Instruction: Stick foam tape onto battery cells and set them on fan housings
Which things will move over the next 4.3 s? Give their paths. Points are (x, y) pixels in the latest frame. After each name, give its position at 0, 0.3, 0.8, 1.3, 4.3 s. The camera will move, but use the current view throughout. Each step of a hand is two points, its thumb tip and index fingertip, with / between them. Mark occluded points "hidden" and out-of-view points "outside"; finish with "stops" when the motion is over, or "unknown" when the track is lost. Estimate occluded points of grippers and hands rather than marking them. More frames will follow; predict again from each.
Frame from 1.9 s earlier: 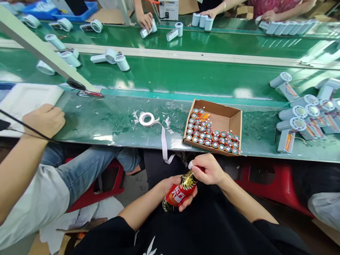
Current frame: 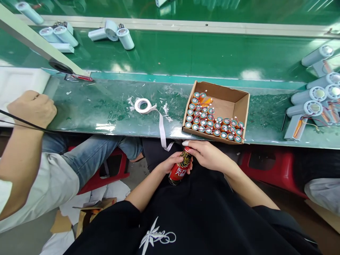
red bottle cap: (188, 150) (190, 149) (191, 151) (194, 156) hidden
left hand: (183, 159)/(192, 161) (180, 159)/(191, 162) (181, 160)/(192, 165) (185, 162)/(194, 167) unknown
right hand: (188, 150)/(181, 148) (186, 152)/(187, 150) (188, 155)/(187, 146) (193, 160)/(184, 155) (211, 153)/(211, 145)

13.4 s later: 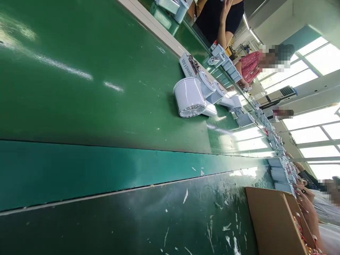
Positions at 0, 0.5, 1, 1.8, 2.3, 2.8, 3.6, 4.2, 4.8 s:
orange battery cell: (269, 210) (269, 210) (269, 210) (269, 210) (270, 204) outside outside (280, 199) (288, 197)
pale blue fan housing: (226, 101) (226, 101) (226, 101) (226, 101) (226, 101) (226, 101) (226, 101) (241, 107) (285, 178)

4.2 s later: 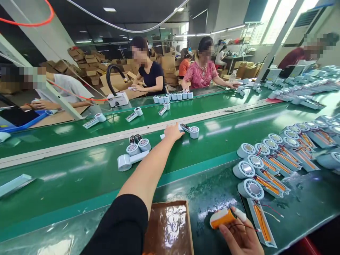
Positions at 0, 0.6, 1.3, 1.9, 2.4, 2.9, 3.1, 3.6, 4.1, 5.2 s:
orange battery cell: (223, 217) (226, 217) (243, 226) (240, 225) stops
pale blue fan housing: (173, 132) (201, 191) (218, 209) (218, 213) (215, 214) stops
left hand: (186, 133)/(179, 124) (191, 168)/(191, 158) (216, 228)/(222, 196) (223, 234)/(235, 220) (211, 233)/(235, 227) (212, 232)/(235, 225) (214, 226)/(235, 225) (218, 231)/(236, 228) (209, 226)/(233, 222) (214, 238)/(229, 220)
right hand: (224, 224)/(230, 211) (226, 222)/(233, 205) (247, 229)/(249, 206) (246, 230)/(242, 203) (244, 230)/(239, 202) (244, 230)/(239, 202) (245, 230)/(240, 202) (244, 228)/(239, 201) (245, 228)/(241, 202) (242, 226)/(239, 202)

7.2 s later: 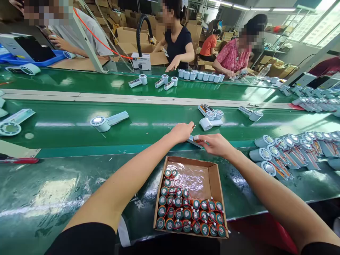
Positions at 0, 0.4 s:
right hand: (202, 142)/(195, 140) (195, 144)/(194, 140)

